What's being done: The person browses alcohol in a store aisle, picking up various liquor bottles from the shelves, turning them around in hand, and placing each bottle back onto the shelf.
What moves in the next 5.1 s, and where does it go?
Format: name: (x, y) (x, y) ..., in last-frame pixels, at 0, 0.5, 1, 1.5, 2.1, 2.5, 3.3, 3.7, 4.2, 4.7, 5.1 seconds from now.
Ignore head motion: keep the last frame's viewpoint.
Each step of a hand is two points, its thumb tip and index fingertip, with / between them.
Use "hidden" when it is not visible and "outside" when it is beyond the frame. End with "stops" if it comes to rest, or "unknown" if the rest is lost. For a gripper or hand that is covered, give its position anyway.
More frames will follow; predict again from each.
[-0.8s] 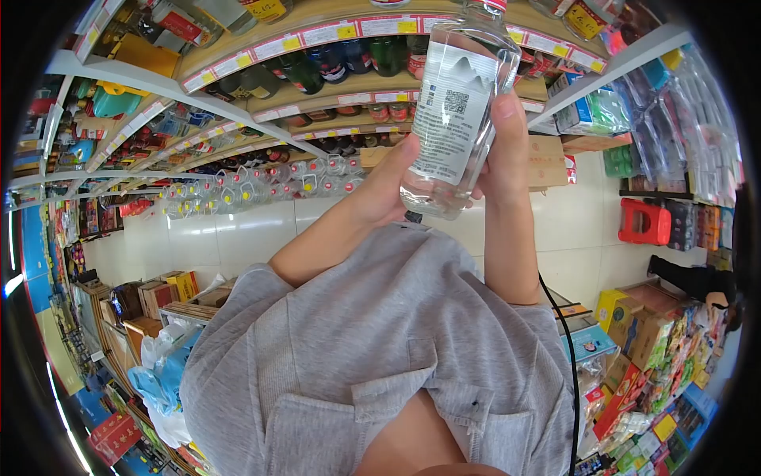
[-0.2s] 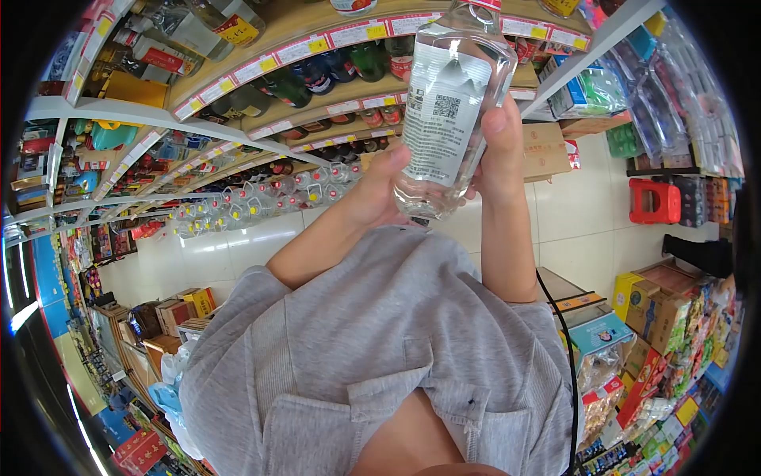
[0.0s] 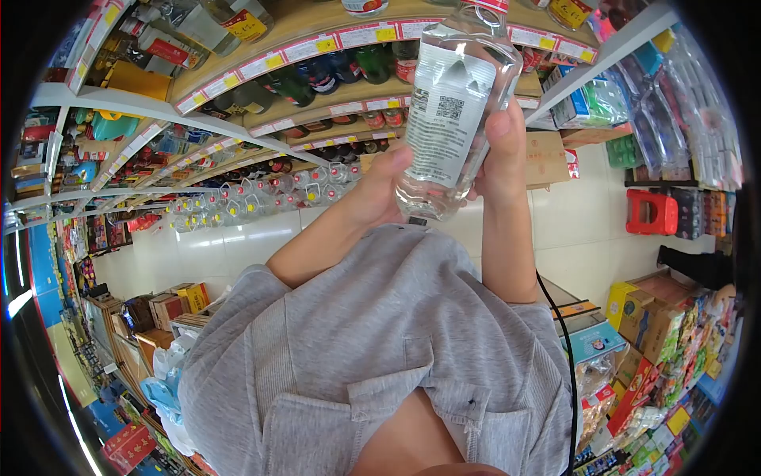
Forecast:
clear glass liquor bottle with red label and silver cap: (455, 111) (442, 105) (436, 95) (432, 92) (424, 91) (430, 93) (422, 118) (400, 83) (288, 21) outside outside
left hand: (397, 138)/(468, 143) (381, 131)/(455, 129) (382, 130)/(446, 114) (370, 115)/(444, 116) (368, 117)/(437, 111) (374, 121)/(441, 113) (361, 163)/(469, 169) (412, 132)/(373, 87) (318, 45)/(274, 32) outside outside
right hand: (497, 114)/(458, 61) (473, 100)/(440, 53) (465, 88)/(431, 47) (453, 78)/(421, 46) (452, 79)/(410, 51) (460, 81)/(416, 52) (469, 97)/(409, 67) (362, 100)/(397, 37) (310, 73)/outside (382, 79)/(393, 31) (385, 86)/(392, 45)

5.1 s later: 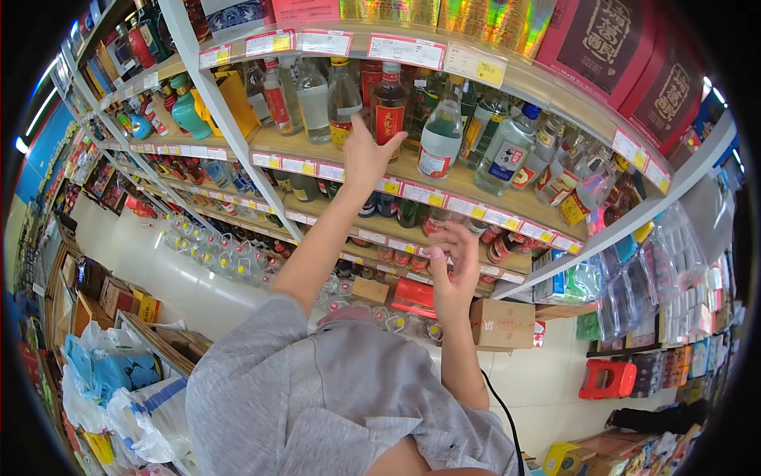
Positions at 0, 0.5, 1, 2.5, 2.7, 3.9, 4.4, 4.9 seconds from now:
left hand: (403, 135)/(370, 112) (391, 142)/(366, 118) (387, 154)/(367, 128) (367, 331)/(375, 301) (334, 324)/(332, 307) (289, 359)/(283, 360) (299, 359)/(288, 362) (300, 352)/(286, 357)
right hand: (432, 252)/(447, 225) (416, 257)/(428, 234) (396, 267)/(404, 247) (346, 328)/(347, 330) (364, 338)/(367, 344) (353, 365)/(361, 367) (373, 361)/(380, 362) (372, 346)/(379, 348)

